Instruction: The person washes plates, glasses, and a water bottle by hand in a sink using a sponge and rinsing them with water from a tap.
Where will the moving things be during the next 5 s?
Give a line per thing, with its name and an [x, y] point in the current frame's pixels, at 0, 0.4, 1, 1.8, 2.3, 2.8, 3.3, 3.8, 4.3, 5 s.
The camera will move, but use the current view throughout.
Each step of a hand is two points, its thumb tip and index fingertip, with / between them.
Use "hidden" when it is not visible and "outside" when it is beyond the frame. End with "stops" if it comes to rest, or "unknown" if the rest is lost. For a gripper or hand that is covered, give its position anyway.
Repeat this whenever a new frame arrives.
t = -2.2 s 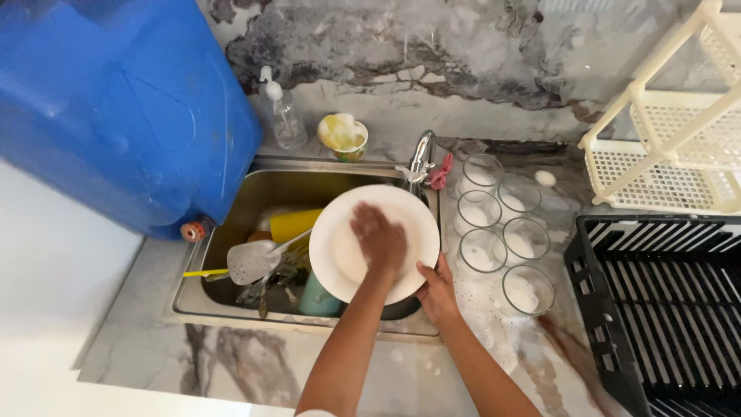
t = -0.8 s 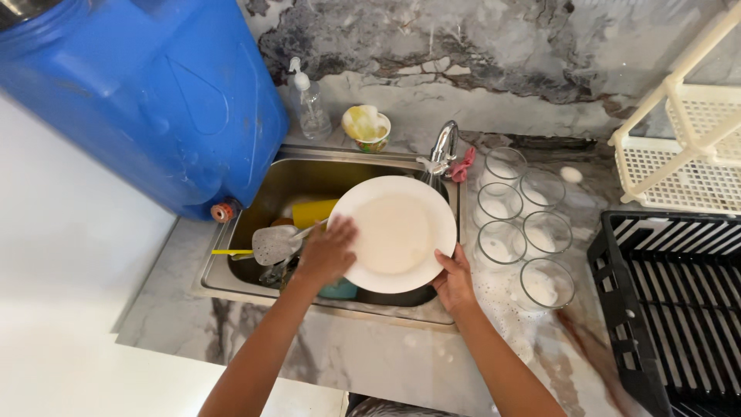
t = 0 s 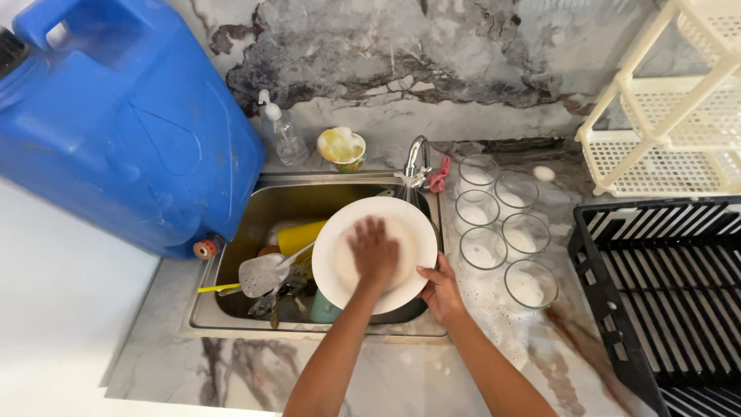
left hand: [397, 247]/[381, 224] [415, 300]/[420, 276] [326, 256]/[308, 233] [343, 262]/[316, 239] [340, 288]/[350, 285] [344, 289]/[347, 283] [351, 294]/[348, 282] [350, 299]/[341, 279] stops
right hand: [417, 272]/[425, 254] [418, 274]/[427, 253] [413, 271]/[418, 256] [436, 258]/[418, 259] [421, 270]/[410, 267] [419, 273]/[409, 270] [419, 278]/[408, 272] [417, 281]/[407, 272] stops

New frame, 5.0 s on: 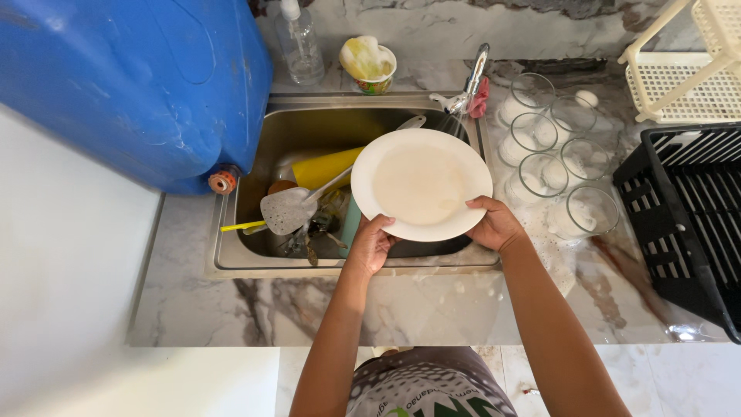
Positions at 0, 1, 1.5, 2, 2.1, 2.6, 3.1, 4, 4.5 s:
white plate with brown underside: [421, 184] [421, 185] [420, 186] [420, 186] [420, 185] [420, 185] [420, 185] [416, 186] [397, 179]
left hand: [397, 224]/[385, 206] [396, 222]/[383, 205] [395, 223]/[382, 206] [395, 221]/[382, 206] [395, 221]/[382, 206] [396, 220]/[382, 205] [395, 220]/[382, 204] [355, 195]/[365, 196] [351, 183]/[358, 198]
right hand: [469, 206]/[452, 196] [469, 206]/[451, 194] [468, 206]/[451, 194] [468, 205]/[452, 193] [468, 205]/[452, 193] [468, 206]/[452, 193] [468, 205]/[451, 193] [463, 212]/[492, 197] [421, 219]/[434, 193]

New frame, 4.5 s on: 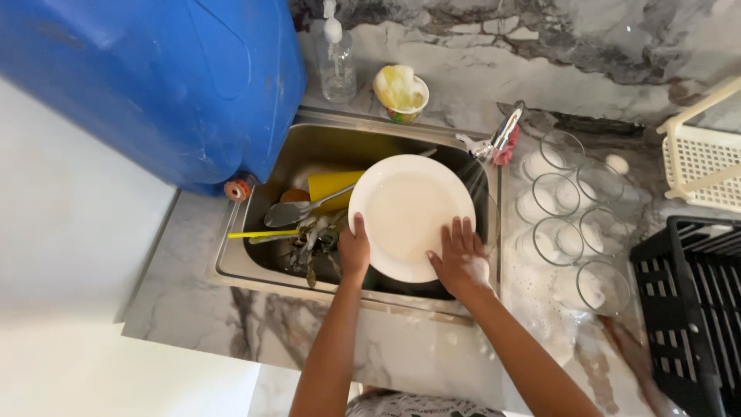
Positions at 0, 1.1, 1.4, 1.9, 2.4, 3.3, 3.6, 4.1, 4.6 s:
white plate with brown underside: [411, 218] [414, 215] [418, 216] [422, 225] stops
left hand: [364, 215]/[369, 228] [367, 212]/[381, 235] [368, 213]/[382, 232] [374, 219]/[381, 240] [375, 219]/[381, 240] [374, 218]/[376, 236] [376, 220]/[380, 237] [374, 222]/[382, 238] [369, 216]/[371, 236]
right hand: [428, 259]/[446, 234] [450, 204]/[456, 165] [412, 255]/[418, 223] [434, 268]/[432, 238] [428, 229]/[437, 199] [417, 296]/[407, 272] [456, 269]/[454, 243] [440, 241]/[451, 215] [378, 243]/[378, 213]

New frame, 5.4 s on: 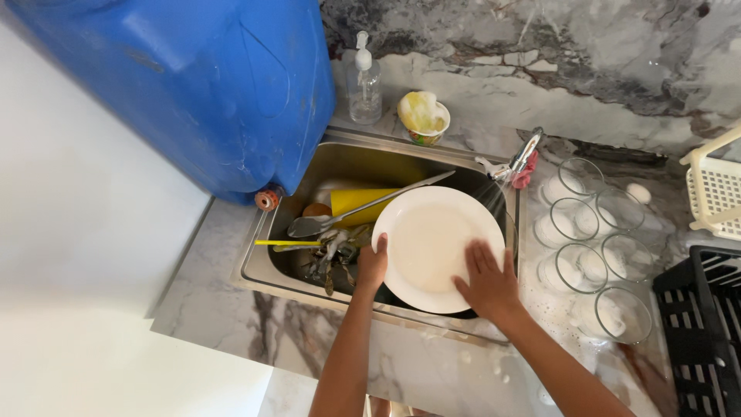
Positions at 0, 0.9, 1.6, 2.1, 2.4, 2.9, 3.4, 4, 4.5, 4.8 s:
white plate with brown underside: [438, 249] [453, 262] [434, 241] [435, 242] [446, 260] [442, 252] [439, 250] stops
left hand: [389, 240]/[391, 258] [389, 244]/[386, 265] [377, 238]/[376, 250] [374, 234]/[374, 245] [384, 243]/[385, 255] [383, 240]/[384, 254] [377, 234]/[377, 248] stops
right hand: [455, 283]/[469, 255] [414, 303]/[404, 283] [449, 252]/[466, 226] [387, 257]/[388, 230] [443, 295]/[434, 264] [441, 262]/[460, 229] [402, 291]/[394, 264] [464, 273]/[471, 248] [389, 265]/[389, 239] [463, 290]/[455, 268]

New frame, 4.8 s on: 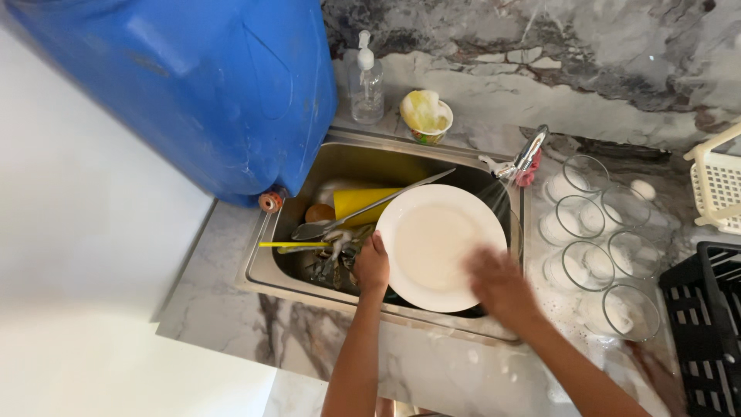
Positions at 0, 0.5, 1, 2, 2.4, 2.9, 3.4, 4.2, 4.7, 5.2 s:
white plate with brown underside: [440, 248] [436, 245] [436, 237] [456, 235] [466, 242] stops
left hand: [380, 238]/[382, 250] [382, 246]/[382, 254] [369, 233]/[384, 230] [416, 245]/[401, 233] [428, 254]/[407, 232] [424, 258]/[402, 229] [421, 258]/[403, 232] [421, 257]/[404, 231] [420, 256]/[405, 235] [412, 252]/[413, 248]
right hand: [469, 290]/[461, 268] [484, 249]/[503, 209] [504, 260]/[505, 248] [484, 228]/[500, 203] [501, 236]/[510, 215] [429, 238]/[458, 208] [451, 303]/[451, 272] [413, 279]/[420, 245] [470, 246]/[488, 220] [416, 291]/[414, 264]

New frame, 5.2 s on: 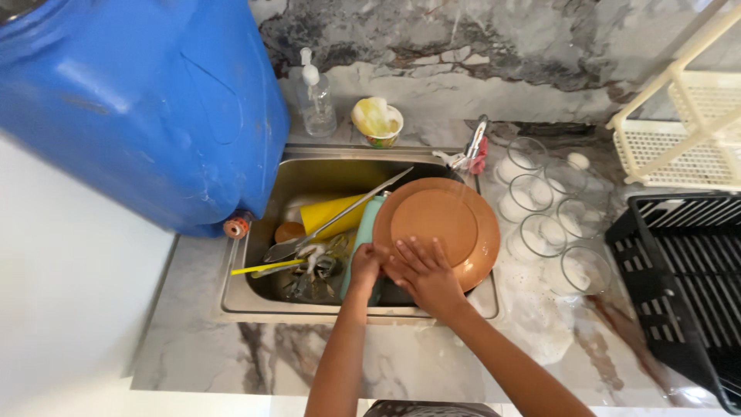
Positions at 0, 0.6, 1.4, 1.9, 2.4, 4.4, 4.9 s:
white plate with brown underside: [435, 236] [399, 220] [398, 197] [425, 223] [418, 230] hidden hidden
left hand: [386, 250]/[386, 247] [341, 245]/[346, 246] [348, 234]/[349, 231] [364, 237]/[351, 220] [342, 236]/[349, 221] [408, 283]/[407, 273] [406, 283]/[406, 274]
right hand: [395, 286]/[390, 261] [462, 219]/[460, 207] [461, 198]/[465, 180] [502, 197]/[464, 200] [488, 218]/[466, 225] unknown

